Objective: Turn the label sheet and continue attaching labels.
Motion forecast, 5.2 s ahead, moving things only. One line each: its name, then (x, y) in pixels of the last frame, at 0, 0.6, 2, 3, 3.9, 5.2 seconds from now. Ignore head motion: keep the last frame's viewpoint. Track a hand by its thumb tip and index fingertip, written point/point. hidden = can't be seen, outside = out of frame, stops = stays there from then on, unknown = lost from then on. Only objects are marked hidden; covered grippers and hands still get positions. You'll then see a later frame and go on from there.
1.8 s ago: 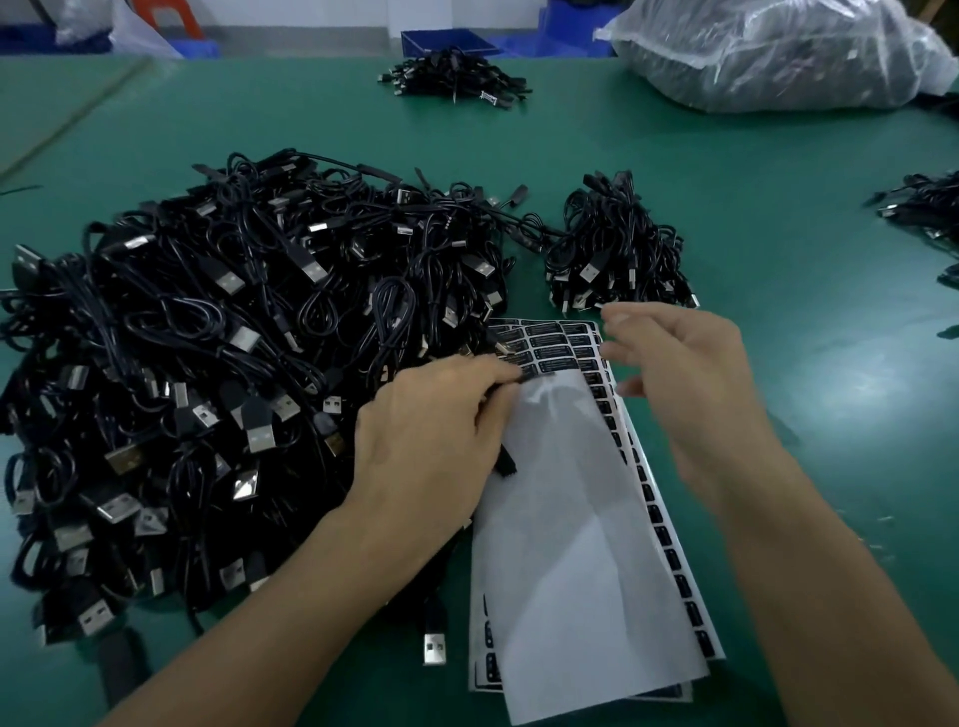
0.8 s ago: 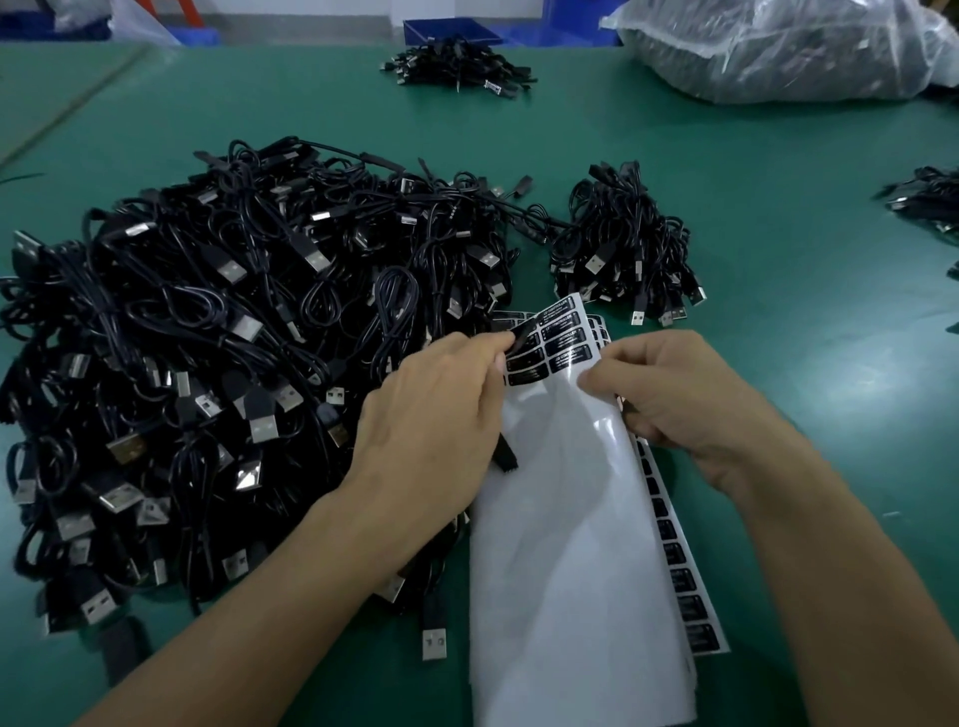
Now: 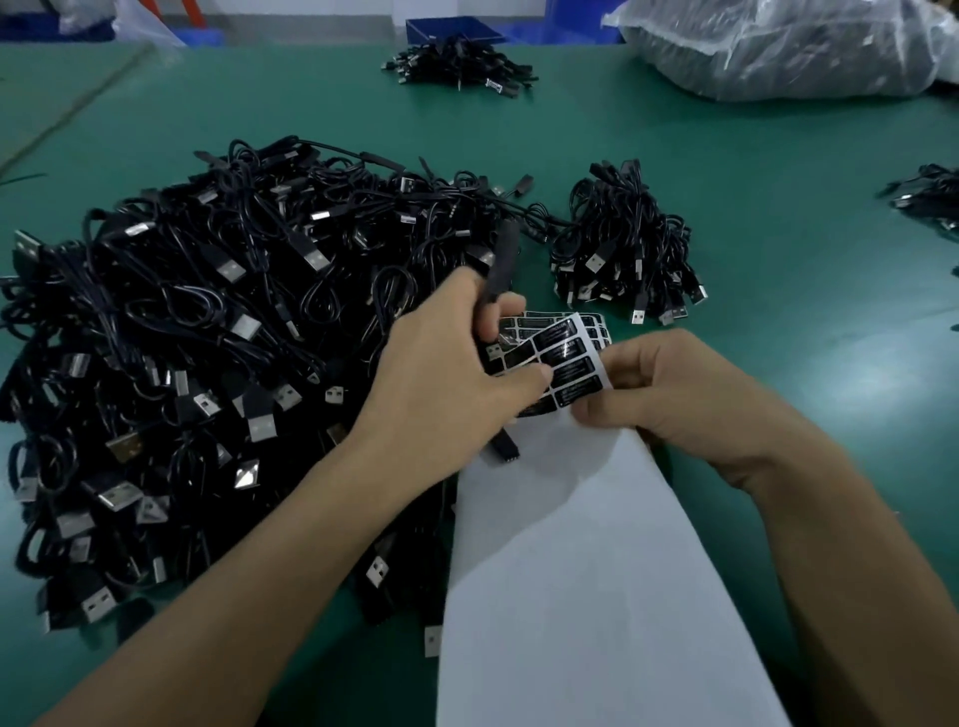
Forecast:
white backing sheet with black labels: (584, 540) (628, 551) (627, 549) (579, 549) (576, 547) (587, 543)
bundled black USB cable: (491, 292) (545, 324) (554, 324) (585, 349) (590, 360) (481, 307)
small black label sticker: (577, 391) (577, 391) (577, 391) hidden hidden (514, 375)
left hand: (550, 376)/(494, 341) (554, 387)/(551, 364) (570, 361)/(550, 342) (612, 410)/(574, 398) (590, 381)/(577, 402) (498, 344)/(524, 367)
right hand: (570, 417)/(556, 402) (560, 409)/(597, 371) (598, 373)/(607, 369) (592, 396)/(608, 427) (590, 397)/(596, 422) (588, 367)/(613, 372)

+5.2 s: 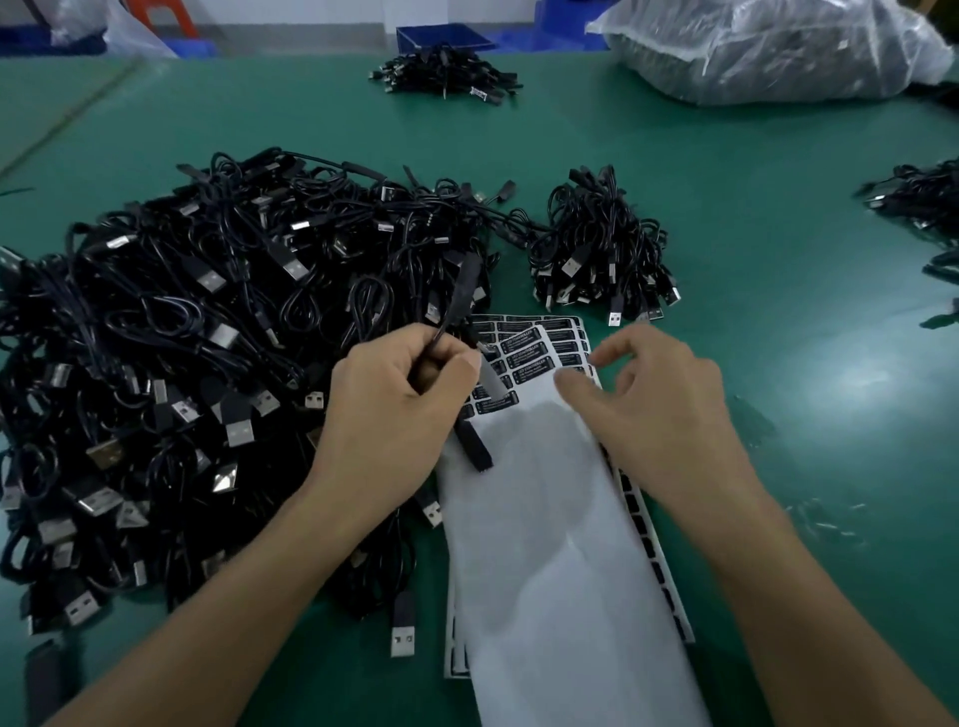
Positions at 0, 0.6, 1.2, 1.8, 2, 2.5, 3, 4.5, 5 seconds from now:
bundled black USB cable: (454, 312) (451, 314) (461, 307) (459, 332) (462, 332) (460, 330) (467, 328) (432, 358) (458, 337)
small black label sticker: (489, 378) (488, 365) (497, 363) (509, 353) (515, 346) (525, 341) (491, 379) (505, 331) (586, 267)
left hand: (472, 348)/(496, 370) (475, 349)/(479, 369) (442, 301)/(487, 339) (433, 334)/(460, 326) (436, 335)/(463, 322) (438, 333)/(450, 336) (438, 355)/(488, 366) (483, 341)/(490, 339) (463, 342)/(483, 313)
right hand: (562, 369)/(587, 373) (492, 370)/(488, 383) (498, 370)/(493, 365) (503, 365)/(514, 319) (507, 360)/(535, 290) (513, 364)/(525, 308) (493, 396)/(490, 276) (496, 347)/(497, 356) (542, 317)/(574, 284)

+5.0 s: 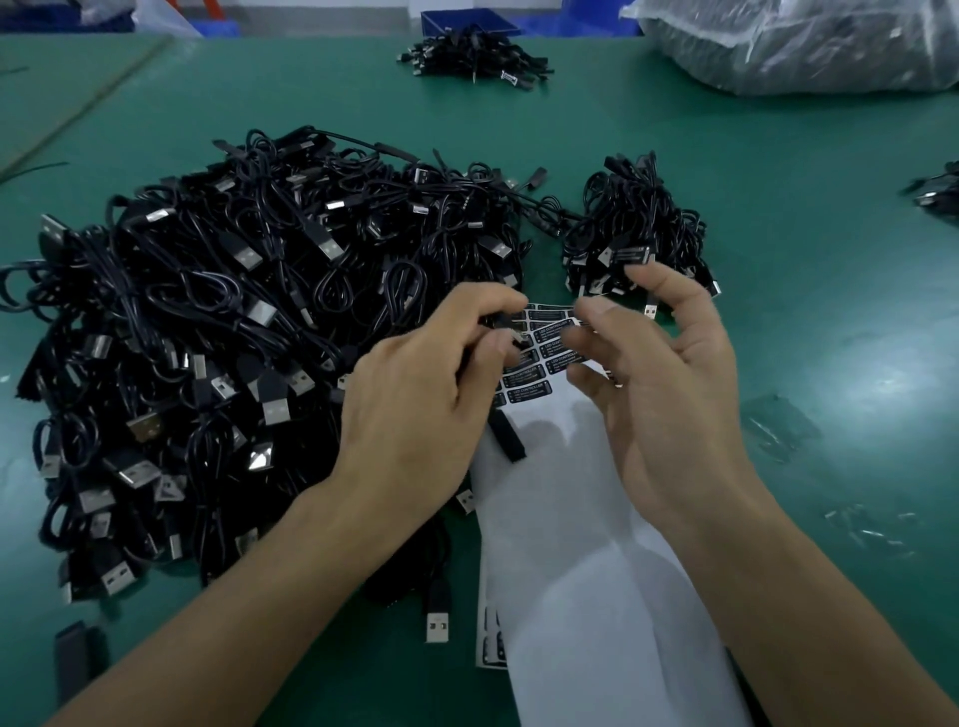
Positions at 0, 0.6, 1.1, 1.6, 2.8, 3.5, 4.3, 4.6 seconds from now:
bundled black USB cable: (498, 322) (522, 337) (510, 326) (512, 328) (519, 335) stops
small black label sticker: (629, 255) (624, 262) (608, 268) (549, 310) (540, 323) stops
left hand: (502, 328)/(525, 298) (527, 346)/(524, 348) (488, 334)/(505, 359) (500, 336)/(529, 359) stops
right hand: (584, 305)/(618, 272) (555, 317)/(615, 269) (586, 293)/(605, 280) (555, 318)/(544, 329) (551, 323)/(547, 348) (550, 325)/(546, 350) (545, 324)/(544, 342) (545, 324)/(544, 342)

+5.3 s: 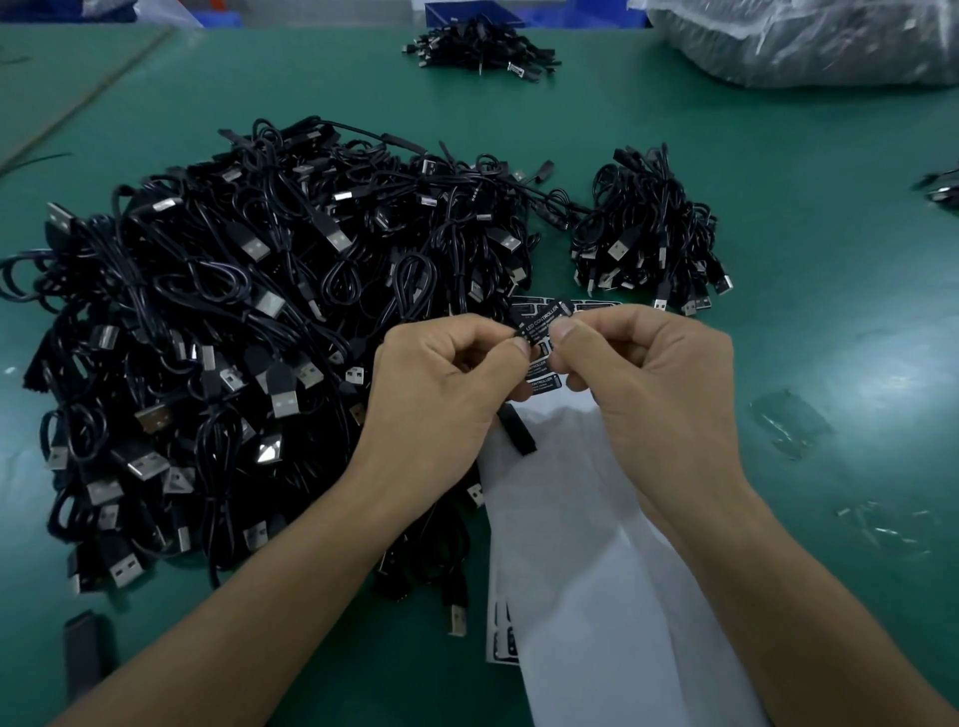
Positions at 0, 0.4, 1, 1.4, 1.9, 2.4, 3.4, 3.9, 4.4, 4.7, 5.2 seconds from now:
bundled black USB cable: (529, 331) (530, 332) (530, 332) (529, 332) (533, 334) (534, 335) (534, 337) (544, 333) (545, 348) stops
small black label sticker: (545, 319) (546, 318) (546, 320) (545, 320) (549, 324) (551, 324) (551, 327) (565, 323) (563, 333) (562, 338) (556, 343)
left hand: (514, 340)/(536, 363) (515, 342)/(537, 365) (518, 339)/(540, 362) (517, 338)/(539, 363) (523, 343)/(544, 366) (527, 341)/(548, 365) (525, 345)/(543, 372) (529, 341)/(548, 375) (554, 324)/(552, 381) (534, 343)/(540, 386) (553, 356)/(563, 351)
right hand: (553, 321)/(551, 336) (545, 317)/(560, 335) (548, 319)/(552, 333) (546, 315)/(550, 337) (549, 317)/(556, 332) (554, 318)/(560, 339) (552, 317)/(566, 335) (534, 328)/(566, 298) (560, 310)/(550, 339) (588, 296)/(560, 350) (570, 309)/(558, 337)

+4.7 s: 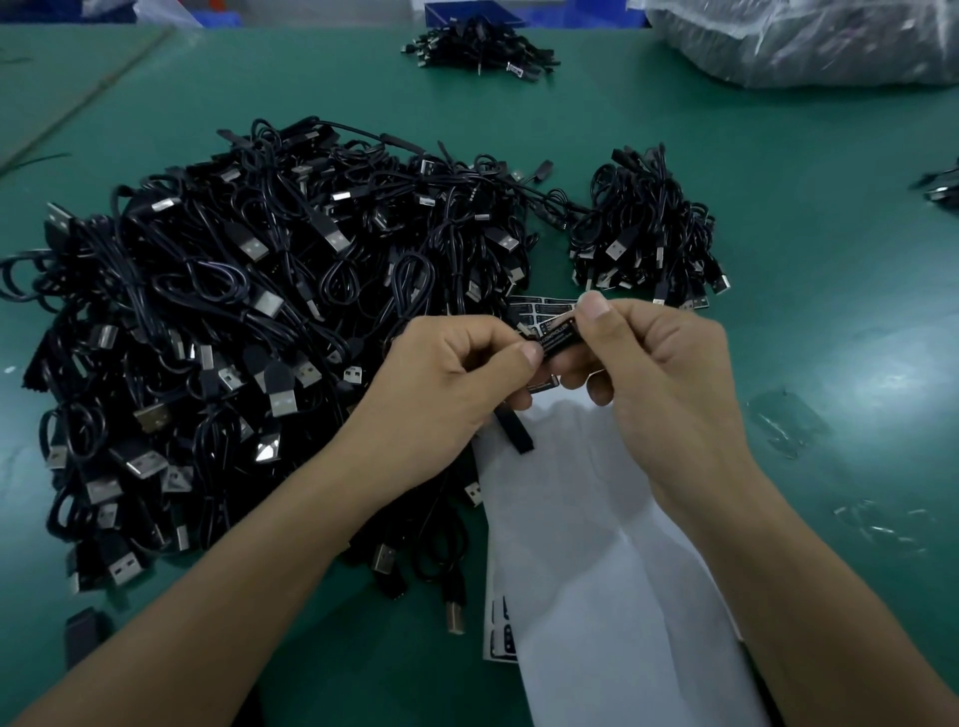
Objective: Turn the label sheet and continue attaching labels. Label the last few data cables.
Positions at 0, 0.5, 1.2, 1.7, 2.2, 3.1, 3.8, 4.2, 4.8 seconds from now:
white backing sheet with black labels: (593, 540) (593, 540) (593, 540) (593, 540) (593, 540) (580, 513) (575, 542) (582, 534) (582, 538)
bundled black USB cable: (548, 342) (547, 343) (467, 359) (446, 330) (624, 296) hidden hidden hidden hidden
bundled black USB cable: (411, 286) (411, 286) (411, 286) (411, 286) (411, 286) (411, 286) (433, 270) (552, 241) (521, 386)
left hand: (531, 342)/(538, 385) (550, 355)/(560, 349) (468, 285)/(451, 330) (383, 202)/(413, 263) (545, 335)/(546, 365) (611, 526)/(602, 425) (605, 517)/(590, 430) (602, 512)/(590, 423) (440, 291)/(476, 261)
right hand: (586, 295)/(557, 349) (567, 308)/(556, 336) (416, 454)/(417, 438) (433, 410)/(428, 412) (607, 247)/(591, 254) (575, 187)/(557, 197) (403, 280)/(433, 269) (577, 221)/(574, 192) (495, 341)/(452, 293)

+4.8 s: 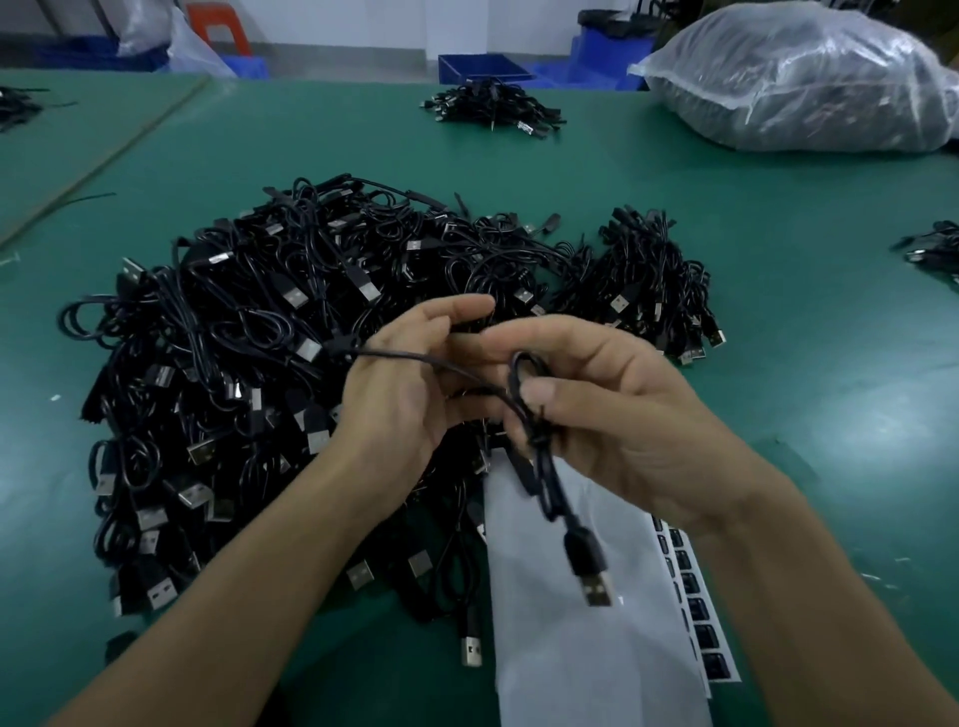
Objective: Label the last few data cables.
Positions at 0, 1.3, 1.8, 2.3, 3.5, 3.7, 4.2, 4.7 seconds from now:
white backing sheet with black labels: (592, 577) (605, 555) (611, 551) (613, 557) (606, 567) (604, 565) (592, 578) (592, 578)
bundled black USB cable: (536, 435) (540, 390) (548, 379) (537, 370) (537, 377) (526, 364) (489, 328) (495, 330)
small black label sticker: hidden (546, 425) (535, 429) hidden hidden hidden (541, 408) (540, 392)
left hand: (462, 342)/(496, 317) (522, 385)/(533, 399) (569, 427)/(534, 404) (564, 420)/(524, 406) (544, 412)/(511, 415) (524, 402)/(492, 408) (519, 384)/(473, 388) (535, 378)/(477, 389)
right hand: (515, 394)/(479, 352) (571, 419)/(568, 392) (577, 405)/(571, 400) (560, 430)/(556, 407) (559, 420)/(556, 407) (581, 420)/(576, 404) (537, 419)/(561, 396) (537, 397)/(544, 414)

